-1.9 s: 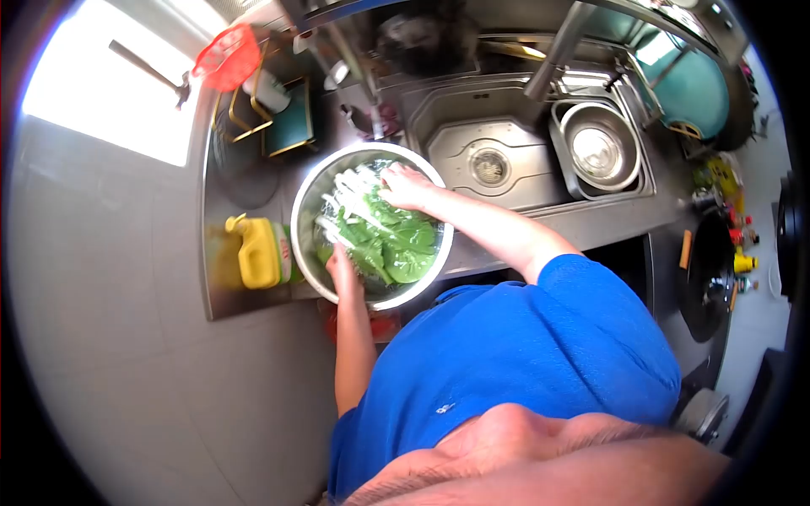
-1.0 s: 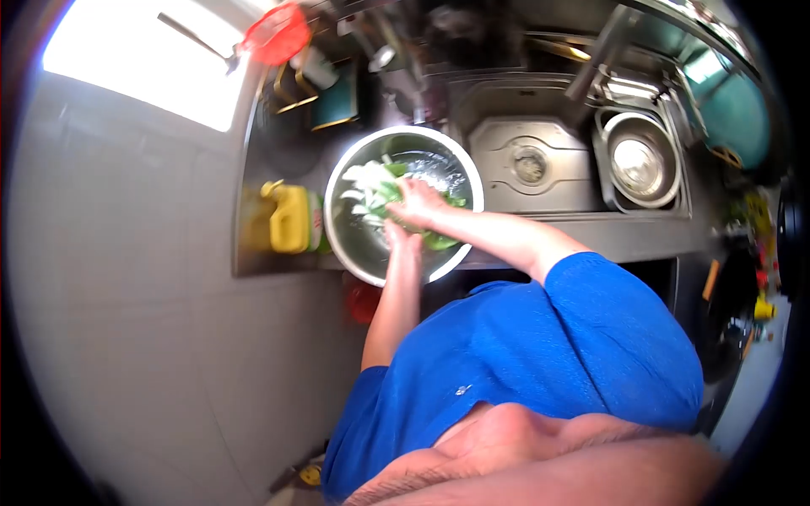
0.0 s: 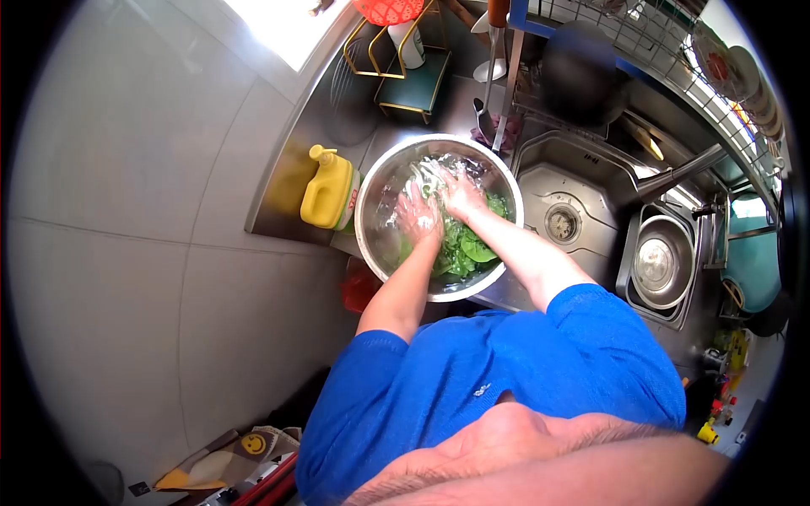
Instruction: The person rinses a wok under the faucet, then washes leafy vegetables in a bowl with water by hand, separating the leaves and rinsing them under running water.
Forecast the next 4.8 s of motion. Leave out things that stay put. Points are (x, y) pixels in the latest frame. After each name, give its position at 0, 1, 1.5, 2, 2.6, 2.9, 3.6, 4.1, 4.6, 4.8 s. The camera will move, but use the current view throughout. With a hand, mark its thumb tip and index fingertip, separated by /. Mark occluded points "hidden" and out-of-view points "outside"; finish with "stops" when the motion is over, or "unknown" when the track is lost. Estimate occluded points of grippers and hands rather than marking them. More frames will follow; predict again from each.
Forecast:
left hand: (434, 200)/(411, 183) (404, 190)/(386, 189) (420, 225)/(405, 201) (414, 222)/(399, 198) (449, 215)/(441, 201) (418, 232)/(424, 221) (453, 212)/(434, 206) (428, 220)/(426, 218) (432, 204)/(433, 201) (446, 200)/(444, 200)
right hand: (443, 190)/(439, 166) (449, 196)/(460, 169) (464, 214)/(472, 188) (446, 174)/(446, 161) (473, 165)/(459, 152) (431, 184)/(450, 164) (458, 176)/(463, 173) (459, 190)/(464, 184) (451, 200)/(454, 194) (453, 204)/(453, 196)

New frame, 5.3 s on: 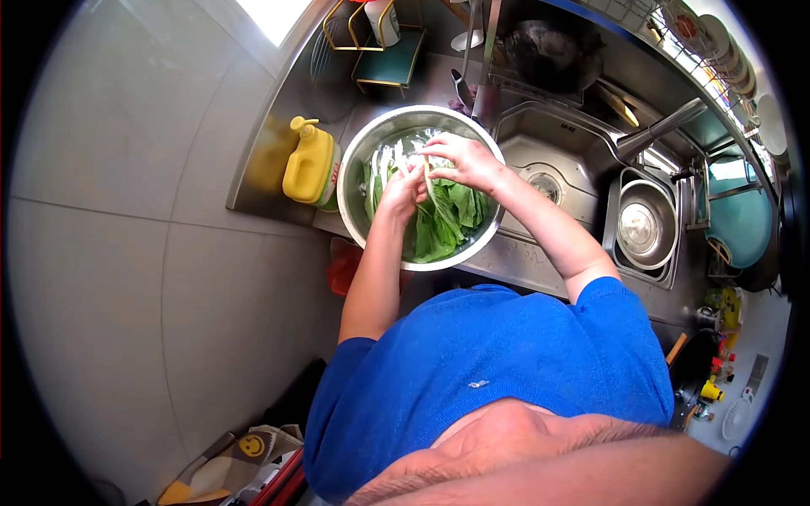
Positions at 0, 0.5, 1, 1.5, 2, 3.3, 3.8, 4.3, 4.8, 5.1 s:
bunch of leafy greens: (430, 205) (432, 203) (433, 203) (432, 201) (418, 184) (426, 201) stops
left hand: (421, 162)/(426, 164) (441, 171)/(442, 174) (440, 169)/(443, 171) (444, 173)/(448, 174) (450, 183)/(445, 178) (449, 181)/(449, 178) (418, 186)/(415, 192) (420, 181)/(419, 192) (415, 177)/(421, 179) (431, 178)/(433, 180)
right hand: (435, 170)/(429, 146) (451, 164)/(444, 154) (446, 167)/(442, 154) (452, 167)/(454, 166) (359, 255)/(360, 249) (451, 173)/(452, 171) (432, 185)/(433, 181) (425, 176)/(424, 172) (450, 187)/(447, 181) (445, 182)/(442, 168)

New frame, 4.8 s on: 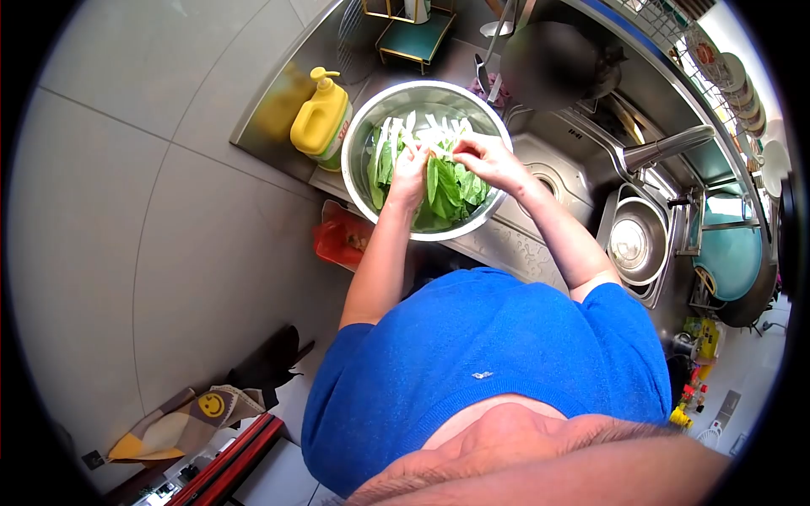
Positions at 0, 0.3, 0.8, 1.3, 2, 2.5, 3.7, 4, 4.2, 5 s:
bunch of leafy greens: (432, 173) (432, 174) (423, 175) (436, 168) (432, 183) (397, 167) stops
bunch of leafy greens: hidden hidden hidden hidden hidden (449, 177) (450, 169) (453, 129) (458, 143) (647, 248)
left hand: (425, 144)/(430, 147) (442, 147)/(443, 150) (422, 151)/(429, 146) (427, 144)/(431, 147) (414, 143)/(415, 145) (441, 141)/(434, 135) (448, 183)/(432, 158) (434, 192)/(433, 166) (434, 179)/(434, 167) (446, 186)/(452, 171)
right hand: (459, 158)/(456, 153) (456, 152)/(454, 140) (424, 191)/(426, 190) (372, 194)/(364, 184) (445, 136)/(454, 121) (447, 136)/(454, 123) (433, 142)/(442, 131) (447, 119)/(452, 100) (456, 121)/(468, 100) (648, 231)/(657, 223)

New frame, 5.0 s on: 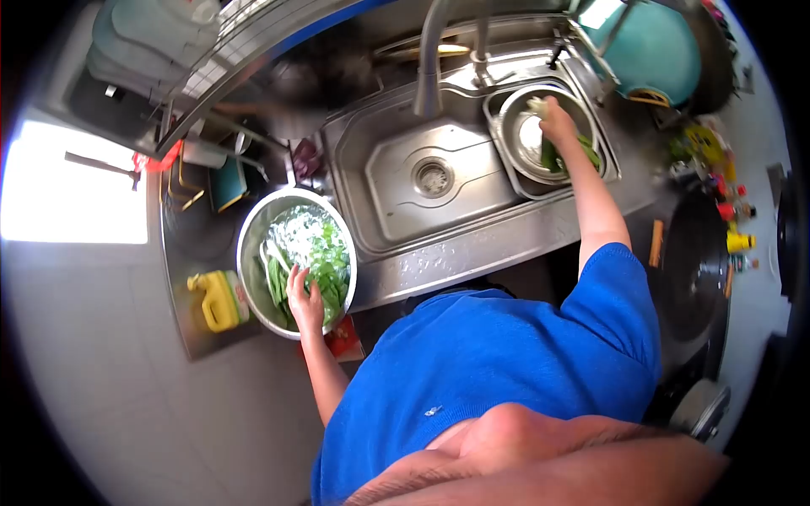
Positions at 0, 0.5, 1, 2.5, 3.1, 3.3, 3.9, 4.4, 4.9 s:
large stainless steel bowl: (297, 263) (301, 263) (307, 267) (428, 174) stops
bunch of leafy greens: (301, 277) (301, 277) (301, 277) (301, 277) (301, 277) (301, 277) (434, 192) (435, 192) (428, 189)
left hand: (311, 283)/(306, 270) (282, 320)/(274, 314) (269, 316)/(272, 318) (372, 191)/(368, 200) (379, 194)/(372, 200) (386, 195)/(376, 193) (420, 197)/(415, 192) (424, 175)/(413, 175) (416, 178)/(416, 173)
right hand: (541, 121)/(544, 103) (468, 157)/(467, 154) (318, 208)/(323, 200) (475, 143)/(483, 143) (474, 153)/(476, 145) (454, 156)/(448, 144) (451, 175)/(454, 165) (432, 171)/(432, 159) (446, 159)/(440, 152)

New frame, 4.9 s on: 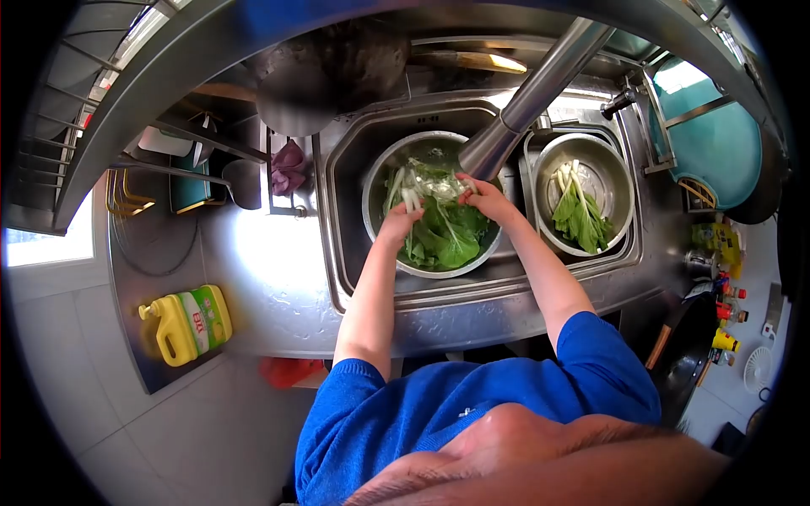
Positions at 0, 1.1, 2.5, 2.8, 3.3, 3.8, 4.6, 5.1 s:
bunch of leafy greens: (467, 194) (466, 188) (463, 190) (462, 190) (460, 188) (498, 192) (573, 208) (573, 208)
left hand: (422, 211)/(423, 203) (421, 230)/(426, 215) (406, 232)/(411, 223) (407, 234)/(413, 223) (413, 248)/(415, 229) (420, 251)/(417, 234) (416, 261)/(413, 249) (401, 284)/(399, 269)
right hand: (464, 198)/(458, 186) (441, 189)/(451, 169) (442, 200)/(441, 172) (440, 194)/(437, 175) (450, 188)/(449, 166) (486, 185)/(498, 159) (516, 194)/(513, 180) (451, 186)/(453, 174)

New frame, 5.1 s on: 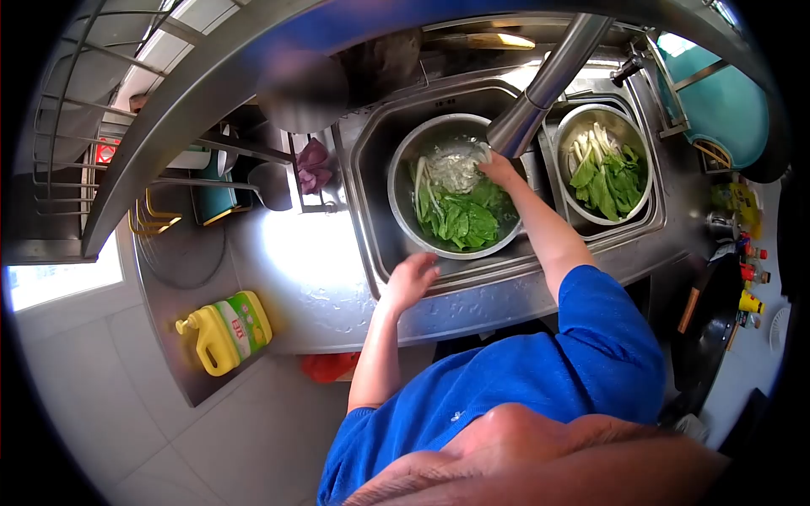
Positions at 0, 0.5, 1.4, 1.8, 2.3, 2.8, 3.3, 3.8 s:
bunch of leafy greens: (456, 213) (458, 208) (465, 206) (467, 194) (469, 199) (466, 202) (470, 194) (466, 194)
left hand: (438, 268)/(434, 253) (436, 196)/(416, 191) (442, 202)/(432, 196) (439, 189)/(436, 179) (443, 187)/(441, 179) (446, 194)/(441, 184) (443, 193)/(444, 184) (440, 194)/(435, 191)
right hand: (474, 166)/(474, 155) (476, 175)/(477, 164) (474, 182)/(474, 165) (474, 169)/(471, 163) (471, 175)/(469, 161) (461, 178)/(463, 162) (469, 155)/(471, 147) (464, 171)/(468, 159)

